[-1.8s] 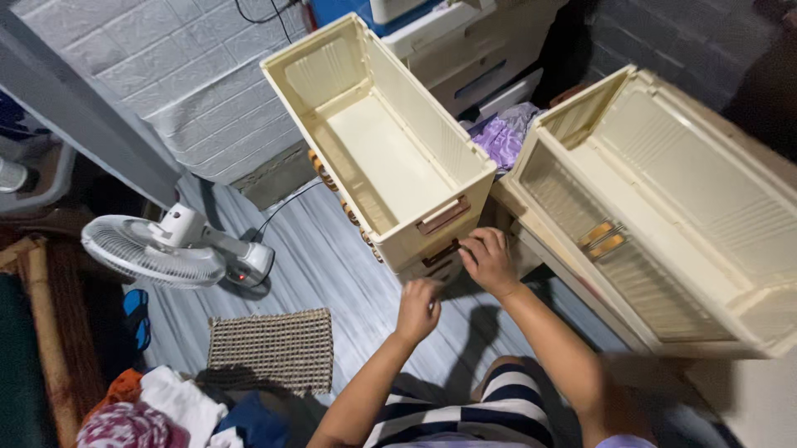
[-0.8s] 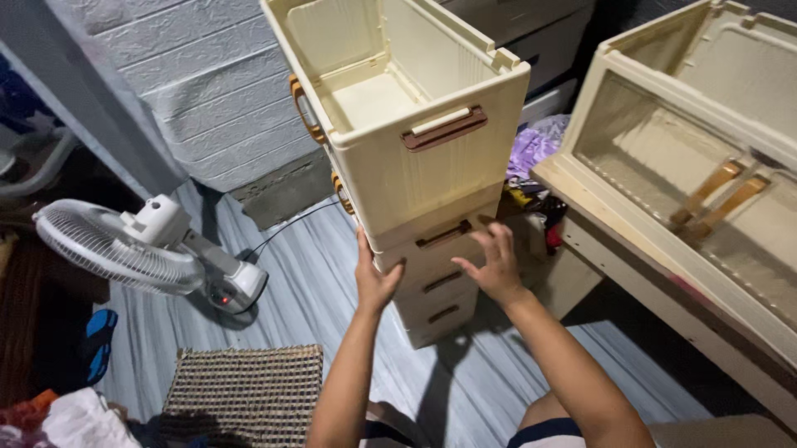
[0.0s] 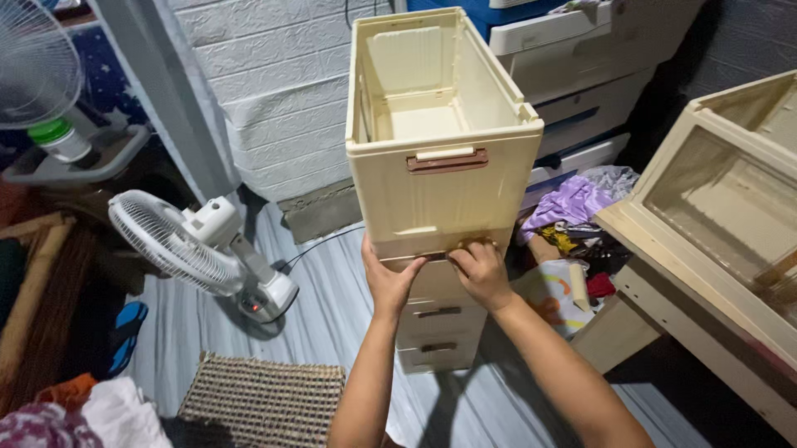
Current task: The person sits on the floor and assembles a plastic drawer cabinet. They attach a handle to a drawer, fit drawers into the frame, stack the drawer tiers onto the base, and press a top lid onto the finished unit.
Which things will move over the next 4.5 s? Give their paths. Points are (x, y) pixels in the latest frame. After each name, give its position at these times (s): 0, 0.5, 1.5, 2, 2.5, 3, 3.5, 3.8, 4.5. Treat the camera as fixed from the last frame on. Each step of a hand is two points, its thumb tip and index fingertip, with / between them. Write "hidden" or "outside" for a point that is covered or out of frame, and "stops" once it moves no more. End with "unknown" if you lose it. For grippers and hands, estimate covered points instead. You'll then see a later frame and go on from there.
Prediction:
cream drawer tier with gold handles: (735, 205) (735, 205) (735, 205) (735, 205) outside outside (773, 297) outside (607, 5)
left hand: (425, 261)/(369, 228) (428, 260)/(368, 229) (769, 321)/(763, 266) (775, 375)/(756, 323) (796, 340)/(728, 283) (715, 317)/(674, 301) (663, 305)/(651, 284) (670, 282)/(663, 259) (493, 62)/(467, 14)
right hand: (451, 260)/(452, 253) (449, 256)/(455, 251) outside outside outside (760, 367)/(754, 348) outside outside outside

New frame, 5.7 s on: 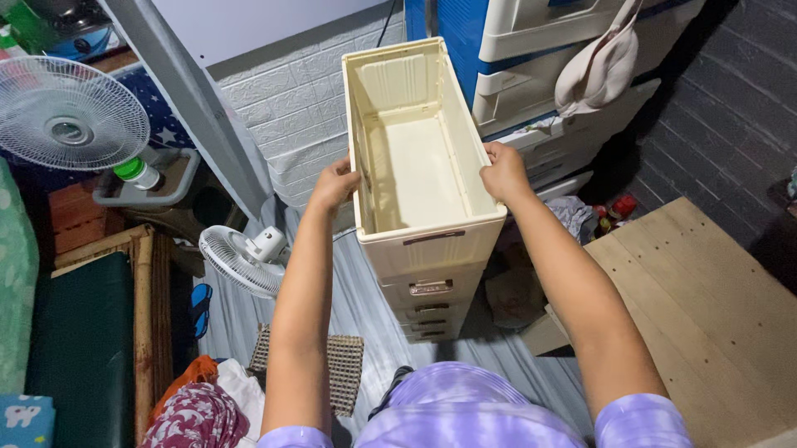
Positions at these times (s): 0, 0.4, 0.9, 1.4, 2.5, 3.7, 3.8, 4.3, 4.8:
cream drawer tier with gold handles: (421, 159) (424, 159) (425, 169) (423, 156) (408, 170) stops
left hand: (359, 177)/(365, 161) (365, 178)/(364, 163) (365, 205)/(379, 197) (371, 259)/(377, 242) (378, 293)/(336, 248) (386, 285)/(346, 260) (386, 285)/(347, 260) (364, 277)/(340, 240) (343, 228)/(345, 207)
right hand: (485, 170)/(476, 150) (482, 176)/(484, 157) (482, 202)/(483, 184) (476, 259)/(498, 234) (420, 297)/(467, 276) (410, 285)/(457, 273) (411, 285)/(459, 273) (421, 280)/(461, 265) (421, 257)/(443, 236)

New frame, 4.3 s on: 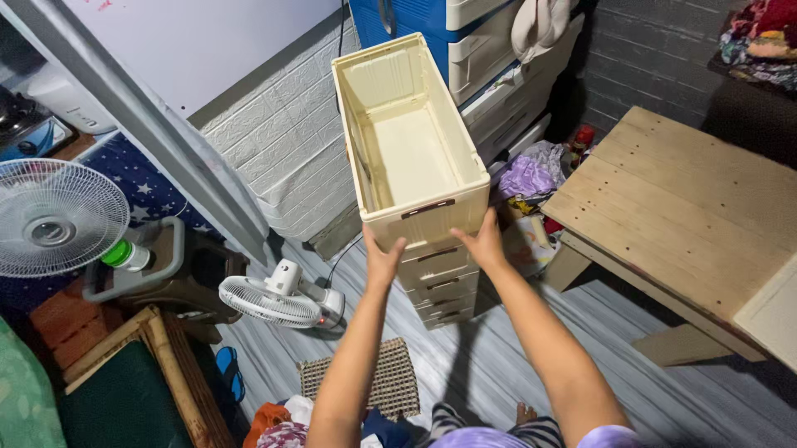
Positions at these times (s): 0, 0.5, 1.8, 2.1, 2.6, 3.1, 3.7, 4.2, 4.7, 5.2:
cream plastic cabinet stack: (438, 286) (438, 286) (439, 277) (436, 277) (432, 264) (442, 263) stops
cream drawer tier with gold handles: (411, 147) (409, 140) (433, 151) (432, 154) (433, 142) (438, 143) (460, 155) stops
left hand: (404, 242)/(368, 220) (374, 199)/(365, 186) (379, 165)/(350, 146) (389, 173)/(377, 151) (403, 169)/(388, 155) (403, 169)/(408, 148) (343, 168)/(321, 140) (304, 157)/(335, 146) (294, 133)/(334, 138) (337, 160)/(361, 172)
right hand: (452, 230)/(482, 206) (455, 196)/(468, 171) (429, 193)/(423, 181) (434, 195)/(424, 184) (458, 190)/(444, 171) (511, 163)/(509, 156) (357, 177)/(348, 153) (332, 163)/(317, 146) (304, 165)/(314, 153) (311, 163)/(307, 137)

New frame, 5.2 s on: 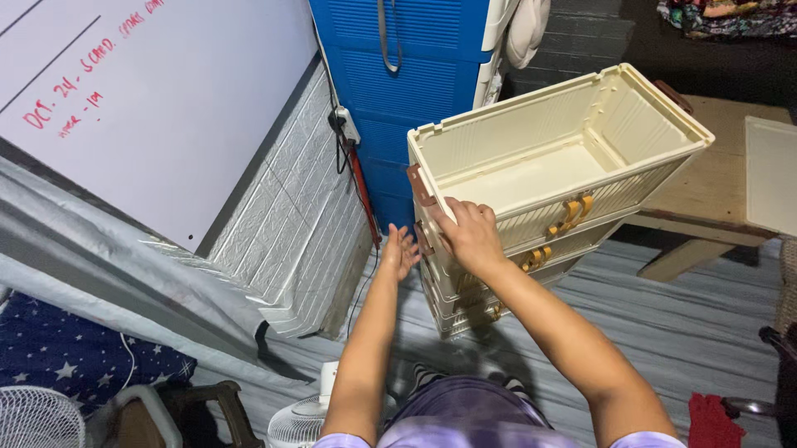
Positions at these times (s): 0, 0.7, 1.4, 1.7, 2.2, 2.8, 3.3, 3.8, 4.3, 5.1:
cream rectangular lid: (772, 174) (772, 174) (772, 174) (772, 174) (772, 174) (772, 174) (772, 174) (772, 174) outside outside
left hand: (391, 222)/(406, 225) (410, 223)/(408, 225) (381, 199)/(420, 183) (451, 220)/(433, 185) (716, 243)/(690, 194) outside/(779, 190) (766, 192)/(765, 203) (755, 211)/(749, 221) (728, 217)/(720, 225) (714, 210)/(692, 216)
right hand: (442, 235)/(434, 208) (436, 238)/(432, 217) (436, 237)/(436, 220) (455, 242)/(453, 213) (652, 234)/(662, 210) outside outside (784, 237)/(783, 225) (749, 248)/(740, 232) (778, 219)/(771, 216)

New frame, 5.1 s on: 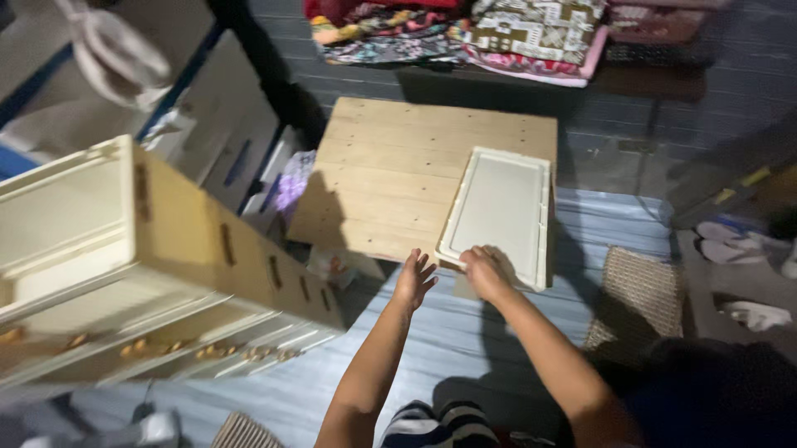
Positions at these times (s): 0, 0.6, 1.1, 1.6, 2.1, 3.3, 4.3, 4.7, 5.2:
cream rectangular lid: (498, 215) (380, 251) (376, 242) (349, 231) (157, 239) outside outside outside outside
left hand: (415, 252)/(419, 250) (282, 276)/(261, 273) (247, 308)/(233, 307) (203, 307)/(206, 300) outside outside outside outside outside
right hand: (470, 267)/(463, 262) (459, 192)/(445, 191) (479, 169)/(462, 175) (487, 154)/(470, 154) (316, 170)/(310, 148) (108, 192)/(128, 154) (137, 184)/(167, 155) (111, 196)/(137, 170) outside

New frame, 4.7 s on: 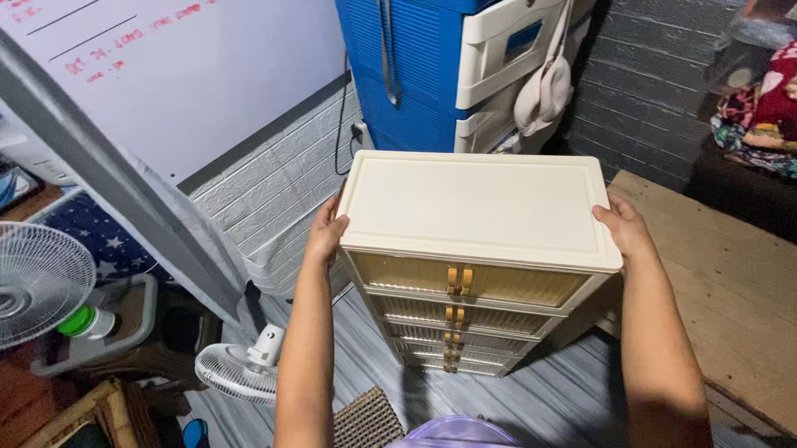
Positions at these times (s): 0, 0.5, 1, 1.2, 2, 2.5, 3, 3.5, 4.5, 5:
left hand: (346, 217)/(338, 197) (348, 214)/(340, 194) (344, 218)/(337, 197) (342, 215)/(336, 198) (346, 200)/(344, 182) (495, 222)/(481, 198) (601, 242)/(586, 206) (611, 254)/(588, 204) (600, 266)/(583, 207) (605, 272)/(583, 208)
right hand: (592, 207)/(601, 193) (377, 254)/(372, 206) (347, 257)/(343, 209) (348, 256)/(344, 208) (354, 259)/(353, 214) (488, 250)/(496, 219) (605, 239)/(599, 212) (591, 223)/(584, 205) (588, 222)/(589, 200) (599, 215)/(582, 210)

